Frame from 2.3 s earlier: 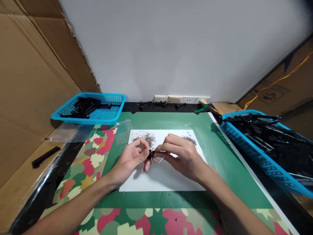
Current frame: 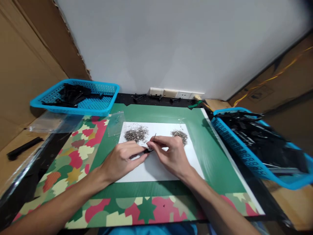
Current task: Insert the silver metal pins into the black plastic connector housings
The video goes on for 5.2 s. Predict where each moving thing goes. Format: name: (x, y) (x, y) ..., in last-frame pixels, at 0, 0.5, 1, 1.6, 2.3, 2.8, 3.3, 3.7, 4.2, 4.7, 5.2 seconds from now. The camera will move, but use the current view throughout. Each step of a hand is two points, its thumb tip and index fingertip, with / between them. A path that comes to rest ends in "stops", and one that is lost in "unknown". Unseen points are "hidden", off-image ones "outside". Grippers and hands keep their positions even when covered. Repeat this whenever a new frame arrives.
black plastic connector housing: (149, 151) (162, 144) hidden hidden hidden hidden hidden hidden hidden hidden hidden
black plastic connector housing: hidden hidden hidden hidden (144, 107) (140, 137) (139, 145) (126, 142) (132, 139) stops
thin silver metal rod tool: (155, 138) (166, 145) (166, 122) (167, 104) hidden hidden (149, 141) (154, 135) (151, 134) (148, 133) (149, 136)
left hand: (146, 154)/(147, 154) (146, 153)/(150, 144) (144, 153)/(151, 150) (137, 140)/(142, 140) (127, 126)/(131, 124) (134, 129)/(134, 132) (139, 134)/(135, 135) (127, 124)/(129, 135) (142, 138)/(142, 139) (143, 138)/(141, 139) (144, 140)/(141, 142)
right hand: (151, 141)/(152, 150) (174, 139)/(170, 142) unknown

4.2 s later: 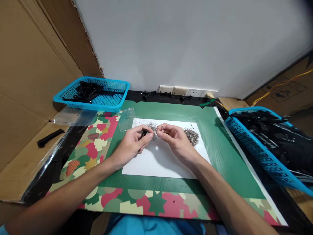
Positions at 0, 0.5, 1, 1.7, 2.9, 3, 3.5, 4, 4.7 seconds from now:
black plastic connector housing: (144, 134) (144, 134) (143, 135) (141, 134) (144, 124) (147, 124) (149, 130) (149, 131) (153, 135)
thin silver metal rod tool: (163, 130) (160, 129) (161, 132) (162, 131) (174, 123) (178, 123) hidden hidden (167, 158)
left hand: (154, 134)/(153, 135) (154, 133)/(152, 135) (155, 136)/(152, 138) (154, 134)/(153, 134) (148, 127)/(152, 120) (148, 126)/(154, 126) (149, 128)/(153, 135) (150, 131)/(153, 134) (154, 136)/(151, 142)
right hand: (157, 132)/(158, 135) (154, 132)/(159, 139) (155, 133)/(157, 137) (157, 132)/(157, 134) (162, 127)/(163, 130) (163, 126)/(164, 129) (157, 138)/(154, 139) (157, 140)/(152, 142) (161, 145)/(158, 150)

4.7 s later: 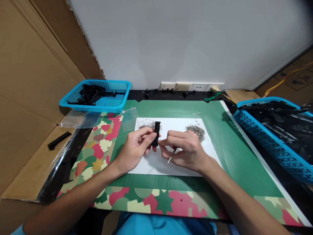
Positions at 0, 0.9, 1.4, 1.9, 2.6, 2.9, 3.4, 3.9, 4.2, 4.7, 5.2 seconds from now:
black plastic connector housing: (156, 134) (158, 136) (156, 134) (158, 137) (159, 140) (160, 140) (163, 145) (163, 145) (165, 147) stops
thin silver metal rod tool: (171, 157) (174, 156) (176, 154) (185, 152) (188, 155) (191, 155) (184, 169) (184, 157) (180, 149) (175, 138) (170, 128)
left hand: (157, 134)/(155, 140) (159, 136)/(157, 146) (155, 131)/(156, 143) (157, 134)/(160, 147) (158, 139)/(164, 152) (158, 136)/(161, 150) (160, 139)/(160, 157) (162, 149)/(163, 142) (160, 149)/(161, 149) stops
right hand: (164, 143)/(162, 149) (164, 149)/(164, 155) (161, 145)/(157, 142) (159, 146)/(159, 147) (159, 154)/(161, 152) (166, 148)/(162, 144) (168, 149)/(163, 153) (171, 146)/(168, 146) (174, 143)/(161, 143) (165, 136)/(166, 138) (162, 134)/(165, 138)

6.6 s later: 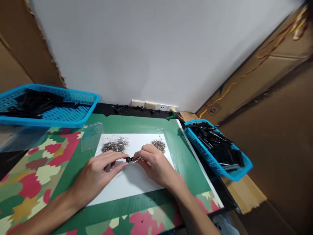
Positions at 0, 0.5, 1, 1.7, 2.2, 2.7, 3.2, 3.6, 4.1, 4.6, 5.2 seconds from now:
black plastic connector housing: (131, 159) (240, 141) hidden hidden hidden hidden hidden hidden hidden hidden hidden
black plastic connector housing: hidden hidden hidden hidden hidden (121, 106) (120, 132) (124, 142) (119, 142) (117, 141) (124, 145)
thin silver metal rod tool: (136, 160) (245, 144) (252, 140) (154, 137) (155, 138) (131, 154) (128, 154) (126, 160) (123, 169) (120, 178) (134, 149)
left hand: (124, 162)/(128, 156) (122, 165)/(127, 159) (119, 160)/(123, 154) (102, 137)/(106, 135) (120, 110)/(120, 107) (122, 108)/(119, 108) (116, 136)/(114, 128) (120, 150)/(125, 153) (116, 149)/(122, 151) (115, 148)/(120, 150) (123, 157)/(127, 157)
right hand: (139, 158)/(135, 160) (237, 141)/(237, 142) (251, 142)/(249, 140) (153, 137)/(151, 140) (155, 138)/(152, 139) (130, 155)/(128, 157) (132, 153)/(128, 156) (137, 146)/(138, 146) (125, 161)/(127, 164) (120, 181)/(120, 184) (127, 155)/(129, 156)

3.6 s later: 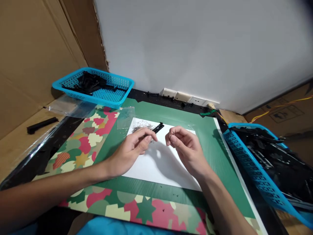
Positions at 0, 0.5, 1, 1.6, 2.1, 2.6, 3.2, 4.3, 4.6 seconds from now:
black plastic connector housing: (156, 129) (150, 128) (148, 127) (155, 133) (155, 133) (155, 133) (160, 138) (161, 139) (162, 145)
thin silver metal rod tool: (153, 148) (150, 155) (147, 162) (166, 139) (162, 138) (164, 148) (165, 162) (163, 159) (165, 158)
left hand: (152, 137)/(155, 141) (148, 135)/(151, 138) (147, 133)/(150, 137) (154, 145)/(156, 145) (153, 143)/(154, 146) (149, 139)/(154, 145) (151, 150)/(152, 141) (152, 148)/(151, 145) (152, 146)/(153, 145)
right hand: (170, 137)/(169, 138) (155, 148)/(155, 152) (146, 165)/(146, 168) (159, 143)/(160, 145) (155, 143)/(156, 145) (161, 143)/(159, 144) (159, 149)/(156, 148) (161, 149)/(157, 150) (163, 148)/(159, 149)

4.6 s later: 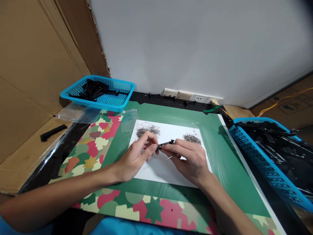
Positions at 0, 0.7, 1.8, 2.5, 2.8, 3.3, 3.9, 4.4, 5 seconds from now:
black plastic connector housing: (165, 144) (164, 149) (160, 150) (161, 148) stops
thin silver metal rod tool: (169, 157) hidden (165, 139) (162, 150) (160, 153) (164, 157) (160, 154) (161, 155) (162, 161)
left hand: (156, 145)/(157, 145) (159, 153)/(158, 148) (158, 154)/(158, 153) (159, 154)/(159, 150) (159, 154)/(159, 151) (158, 153)/(157, 153) (158, 154)/(158, 153) (159, 155)/(158, 153) (157, 155)/(156, 157)
right hand: (167, 148)/(163, 148) (172, 143)/(162, 141) (163, 141)/(162, 148) (166, 150)/(161, 151) (165, 151)/(160, 153) (166, 155)/(160, 157) (166, 153)/(159, 157) (166, 152)/(161, 160) (165, 158)/(159, 159)

